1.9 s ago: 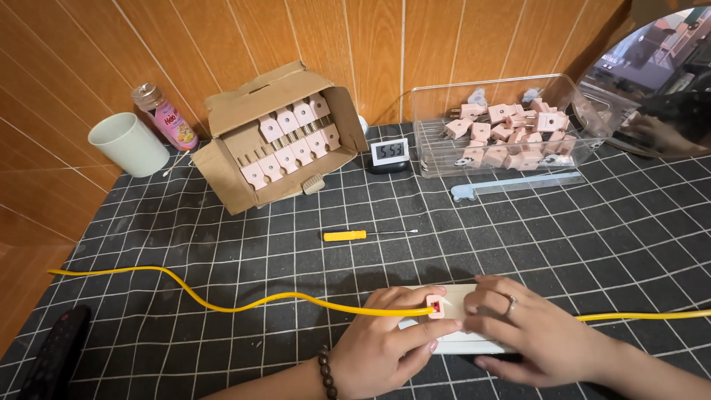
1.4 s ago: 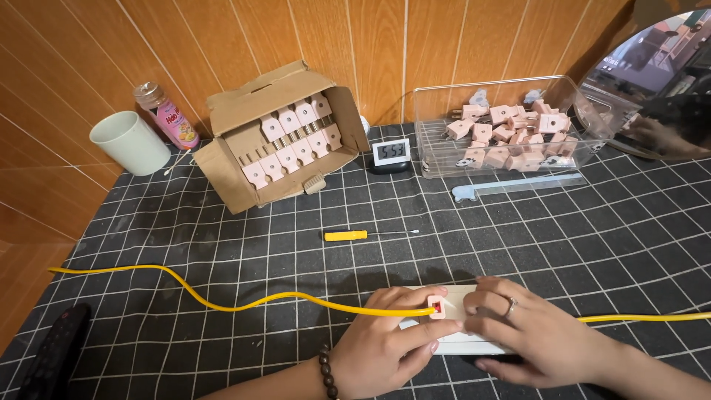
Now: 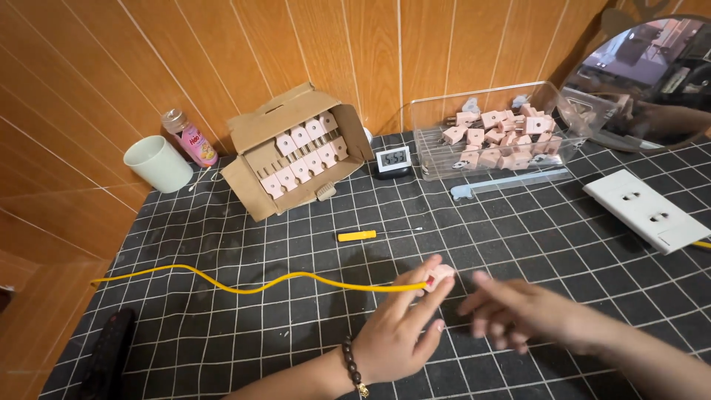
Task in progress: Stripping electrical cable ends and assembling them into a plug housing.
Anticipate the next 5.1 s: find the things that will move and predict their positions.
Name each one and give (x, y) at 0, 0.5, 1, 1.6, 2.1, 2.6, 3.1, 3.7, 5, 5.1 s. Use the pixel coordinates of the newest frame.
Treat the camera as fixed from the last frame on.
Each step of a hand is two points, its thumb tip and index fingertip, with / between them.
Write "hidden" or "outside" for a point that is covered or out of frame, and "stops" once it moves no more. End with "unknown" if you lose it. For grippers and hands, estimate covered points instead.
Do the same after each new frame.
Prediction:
yellow electrical cable: (258, 290) (285, 274) (288, 274) (295, 272) (284, 267) (285, 266) (289, 267) (288, 267) stops
yellow-handled screwdriver: (371, 234) (371, 234) (376, 224) (406, 262) (407, 267) (411, 270) (411, 261) (413, 264) (408, 261) (405, 266)
pink plug housing half: (440, 279) (488, 245) (479, 249) (480, 249) (475, 251) (481, 245) (481, 249) stops
pink plug housing half: (437, 273) (482, 242) (477, 249) (476, 248) (468, 249) (472, 244) (472, 248) (473, 248) (470, 252) (469, 253)
left hand: (440, 316)/(450, 278) (411, 277)/(418, 266) (364, 242)/(375, 222) (407, 266)/(421, 252) (415, 272)/(423, 261) (406, 276)/(421, 255) (405, 269)/(416, 249) (410, 269)/(416, 257) (404, 267)/(414, 258) (399, 263)/(407, 258)
right hand: (489, 268)/(475, 302) (486, 244)/(472, 244) (487, 246)/(461, 234) (486, 249)/(460, 234) (475, 262)/(459, 235) (478, 261)/(472, 227) (477, 262)/(472, 229) (477, 262)/(472, 230) (473, 269)/(470, 237) (473, 272)/(469, 239)

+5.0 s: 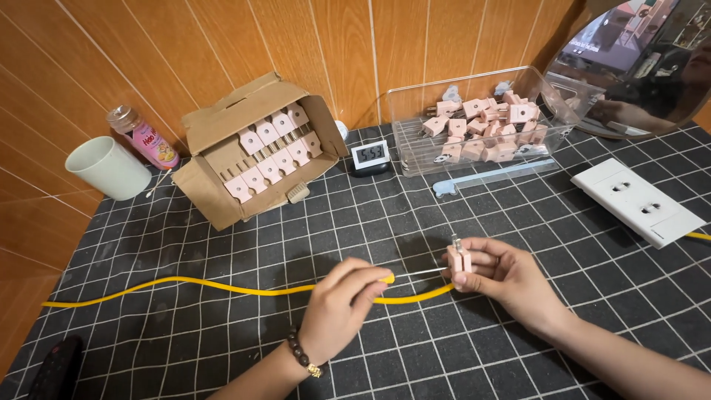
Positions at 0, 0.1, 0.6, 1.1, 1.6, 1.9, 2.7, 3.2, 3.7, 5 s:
yellow-handled screwdriver: (386, 279) (383, 285) (386, 279) (386, 279) (387, 285) (390, 279) (409, 341) (405, 344) (408, 348) (392, 284)
pink plug housing half: (465, 263) (465, 264) (465, 262) (466, 262) (465, 263) (482, 258) (485, 281) (504, 251) hidden hidden
pink plug housing half: (454, 263) (453, 264) (453, 262) (454, 262) (453, 263) (462, 262) (458, 270) (513, 241) stops
metal plug prong: hidden hidden hidden hidden hidden hidden (467, 275) (458, 256) (464, 269) (461, 268)
left hand: (382, 285)/(392, 275) (376, 282)/(385, 275) (383, 287)/(387, 269) (383, 285)/(392, 272) (380, 287)/(390, 276) (389, 288)/(396, 274) (417, 324)/(403, 314) (416, 320)/(402, 316) (416, 320)/(399, 321) (391, 291)/(396, 274)
right hand: (459, 281)/(453, 245) (458, 285)/(452, 248) (457, 281)/(454, 249) (457, 277)/(452, 248) (457, 280)/(453, 250) (460, 271)/(464, 251) (470, 258)/(453, 257) (481, 250)/(479, 234) (462, 280)/(463, 287) (475, 264)/(471, 260)

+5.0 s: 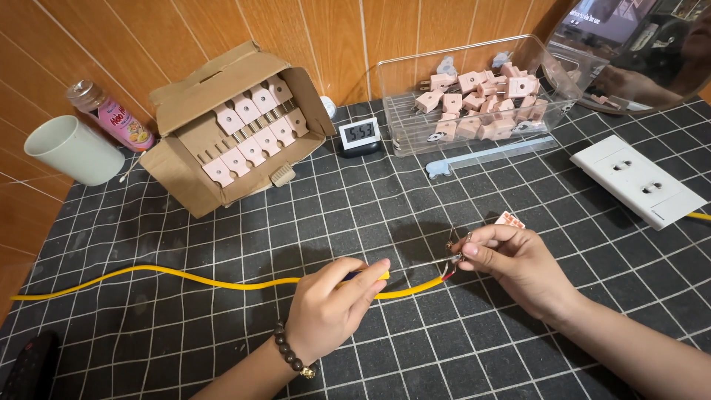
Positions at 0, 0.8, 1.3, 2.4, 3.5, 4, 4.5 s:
yellow-handled screwdriver: (382, 276) (382, 278) (381, 274) (400, 332) (378, 274) (375, 277) (379, 282)
metal plug prong: (455, 258) (454, 257) (455, 257) (452, 250) (426, 281) stops
left hand: (381, 283)/(386, 265) (377, 285)/(386, 268) (379, 280)/(385, 261) (407, 308)/(388, 309) (369, 277)/(386, 269) (377, 292)/(375, 267) (378, 286)/(381, 277)
right hand: (469, 250)/(465, 246) (464, 257)/(460, 250) (463, 257)/(458, 251) (463, 254)/(455, 243) (464, 256)/(449, 248) stops

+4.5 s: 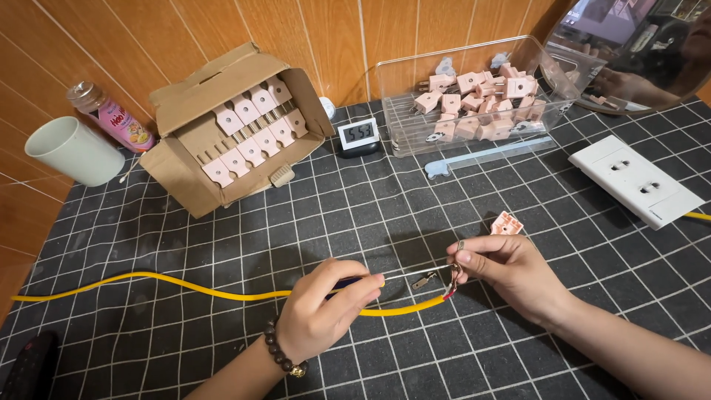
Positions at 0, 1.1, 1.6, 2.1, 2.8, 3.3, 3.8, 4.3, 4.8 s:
yellow electrical cable: (227, 296) (230, 297) (229, 297) (228, 292) (203, 268) stops
yellow-handled screwdriver: (377, 281) (381, 277) (379, 275) (396, 311) (383, 295) (417, 377) (405, 361) (400, 364) (406, 373)
pink plug housing half: hidden hidden hidden hidden (526, 261) (526, 261) (507, 257) (447, 329) (444, 336)
metal plug prong: (459, 254) (460, 250) (460, 250) (461, 252) (444, 269) (430, 337) (429, 338) (427, 320) (431, 325)
left hand: (376, 285)/(379, 276) (381, 288)/(384, 269) (378, 280)/(386, 267) (389, 314)/(392, 297) (392, 290)/(386, 274) (423, 342)/(430, 338) (389, 310)/(410, 325) (406, 318)/(411, 314) (405, 324)/(419, 320)
right hand: (461, 260)/(448, 252) (462, 256)/(454, 249) (463, 254)/(455, 246) (469, 250)/(454, 243) (455, 269)/(443, 265) (432, 350)/(417, 345) (503, 264)/(521, 250) (446, 294)/(431, 337) (425, 347)/(441, 357)

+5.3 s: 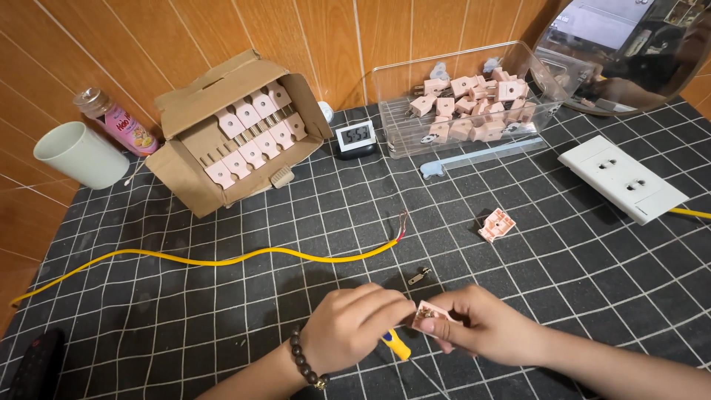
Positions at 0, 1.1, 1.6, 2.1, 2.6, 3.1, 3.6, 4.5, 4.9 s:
yellow-handled screwdriver: (402, 351) (386, 279) (390, 280) (388, 282) (392, 284) (373, 263) (378, 310) (385, 348) (388, 337)
pink plug housing half: (432, 318) (465, 247) (460, 250) (459, 257) (459, 259) (457, 246) (445, 273) (431, 311) (429, 307)
metal plug prong: (418, 276) (418, 276) (418, 276) (418, 276) (418, 276) (418, 276) (413, 291) (419, 311) (418, 302)
metal plug prong: (424, 312) (451, 240) (447, 242) (444, 249) (443, 251) (450, 235) (444, 259) (420, 298) (422, 295)
left hand: (394, 306)/(406, 305) (373, 280)/(389, 276) (388, 294)/(388, 267) (394, 296)/(391, 279) (391, 290)/(390, 279) (380, 274)/(379, 256) (401, 298)/(407, 281) (399, 306)/(413, 308) (396, 303)/(407, 297)
right hand: (419, 325)/(439, 345) (453, 257)/(442, 249) (452, 260)/(445, 251) (447, 265)/(461, 282) (447, 265)/(466, 282) (450, 245)/(435, 262) (441, 269)/(412, 281) (424, 306)/(427, 342) (422, 318)/(430, 340)

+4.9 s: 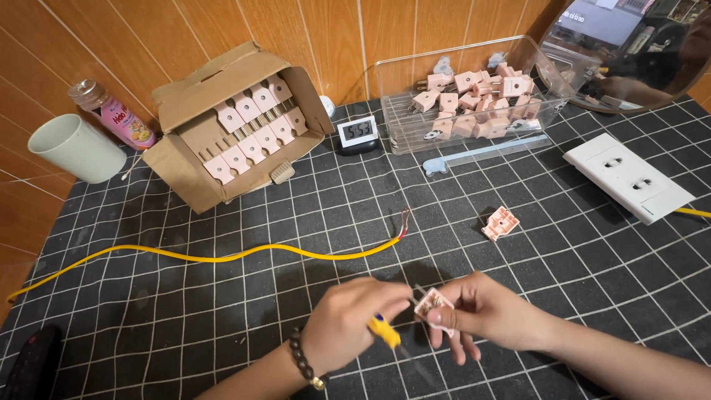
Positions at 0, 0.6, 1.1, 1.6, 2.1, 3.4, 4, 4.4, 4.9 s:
yellow-handled screwdriver: (391, 338) (378, 261) (383, 267) (386, 282) (394, 284) (397, 283) (384, 261) (359, 241) (358, 247)
pink plug housing half: (435, 310) (466, 244) (464, 245) (463, 246) (462, 248) (463, 250) (505, 201) (485, 214) (463, 246)
pink plug housing half: (500, 222) (500, 222) (500, 222) (500, 222) (500, 222) (500, 222) (498, 225) (478, 234) (412, 293)
metal plug prong: (421, 302) (454, 230) (452, 231) (451, 233) (450, 236) (450, 238) (493, 197) (472, 208) (449, 236)
metal plug prong: (425, 296) (464, 228) (462, 229) (460, 231) (457, 234) (455, 235) (498, 193) (478, 203) (457, 231)
left hand: (399, 304)/(410, 298) (370, 272)/(381, 258) (381, 284)/(388, 271) (387, 293)/(387, 275) (393, 293)/(393, 277) (400, 301)/(399, 273) (363, 281)/(385, 267) (363, 266)/(366, 246) (412, 321)/(419, 305)
right hand: (425, 319)/(433, 342) (457, 246)/(445, 263) (456, 248)/(445, 263) (455, 251)/(444, 263) (454, 256)/(448, 267) (456, 257)/(464, 283) (499, 204)/(494, 218) (482, 224)/(475, 236) (456, 248)/(435, 251)

